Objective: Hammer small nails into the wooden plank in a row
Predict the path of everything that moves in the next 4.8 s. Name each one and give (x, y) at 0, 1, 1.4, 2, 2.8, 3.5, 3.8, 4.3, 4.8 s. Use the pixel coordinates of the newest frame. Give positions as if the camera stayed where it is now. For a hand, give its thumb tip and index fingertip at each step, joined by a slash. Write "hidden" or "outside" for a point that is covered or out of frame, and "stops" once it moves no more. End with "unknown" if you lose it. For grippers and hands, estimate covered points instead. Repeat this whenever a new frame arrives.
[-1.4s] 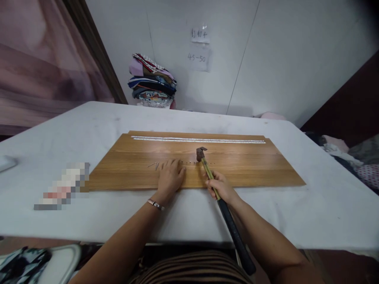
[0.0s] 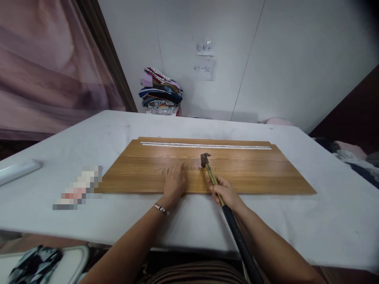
left hand: (182, 171)/(185, 164) (186, 172)/(187, 168) (188, 173)/(186, 177) (185, 174)/(184, 179) (187, 173)/(187, 174) (186, 174)/(187, 174) (186, 174)/(188, 172) (186, 174)/(188, 173) (183, 177)/(188, 176)

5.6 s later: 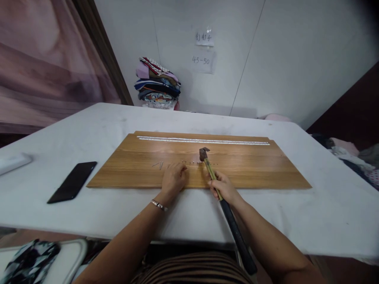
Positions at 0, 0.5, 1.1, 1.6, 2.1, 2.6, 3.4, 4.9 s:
claw hammer with yellow and black handle: (223, 201) (223, 202) (222, 202) (223, 202) (223, 201) (224, 199) (223, 198) (227, 194)
small metal nail: (155, 164) (155, 164) hidden hidden hidden hidden hidden (210, 152)
left hand: (182, 172)/(186, 172) (182, 172)/(186, 171) (165, 163)/(167, 161) (153, 164)/(154, 167) (153, 164)/(153, 167) (150, 166)/(151, 168) (147, 168)/(149, 168) (203, 159)/(208, 153)
right hand: (209, 183)/(207, 178) (209, 183)/(207, 178) (209, 184)/(207, 178) (209, 183)/(208, 178) (209, 182)/(207, 177) (213, 179)/(211, 173) (212, 179)/(211, 173) (218, 172)/(217, 167)

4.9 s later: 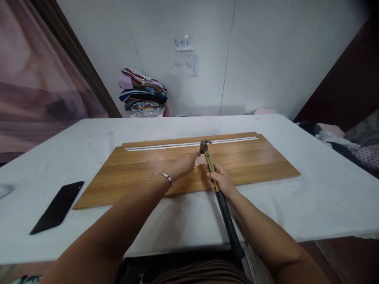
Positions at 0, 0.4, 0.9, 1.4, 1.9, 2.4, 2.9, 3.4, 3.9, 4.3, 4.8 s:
claw hammer with yellow and black handle: (219, 194) (220, 192) (218, 194) (218, 197) (226, 198) (226, 203) stops
small metal nail: (200, 155) (199, 152) (198, 159) (197, 166) stops
left hand: (194, 163)/(198, 155) (195, 160)/(199, 152) (198, 163)/(199, 153) (192, 166)/(190, 153) (187, 182)/(185, 185) (188, 180)/(187, 183) stops
right hand: (207, 174)/(207, 169) (209, 173)/(208, 168) (207, 175)/(206, 169) (205, 178)/(204, 173) (209, 180)/(207, 174) (210, 186)/(206, 180) stops

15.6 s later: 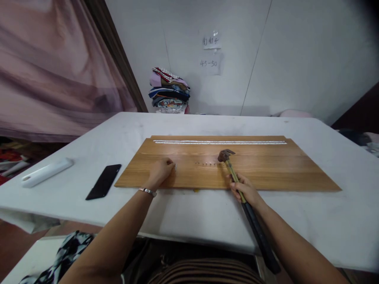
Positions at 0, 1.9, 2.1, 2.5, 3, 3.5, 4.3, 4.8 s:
claw hammer with yellow and black handle: (245, 204) (246, 203) (247, 203) (247, 203) (246, 202) (247, 201) (253, 198) (252, 198)
small metal nail: hidden (174, 164) (175, 163) (177, 161) (180, 159) (206, 163) (224, 161) (225, 162)
left hand: (173, 164)/(172, 165) (171, 166)/(172, 167) (174, 164)/(175, 165) (172, 165)/(171, 165) (179, 161)/(179, 160) (205, 164)/(204, 165) (222, 161)/(222, 163) (222, 162)/(224, 164)
right hand: (231, 184)/(228, 179) (232, 185)/(229, 180) (232, 184)/(229, 178) (232, 185)/(229, 179) (231, 185)/(229, 179) (233, 184)/(230, 177) (241, 178)/(237, 172) (240, 178)/(237, 172)

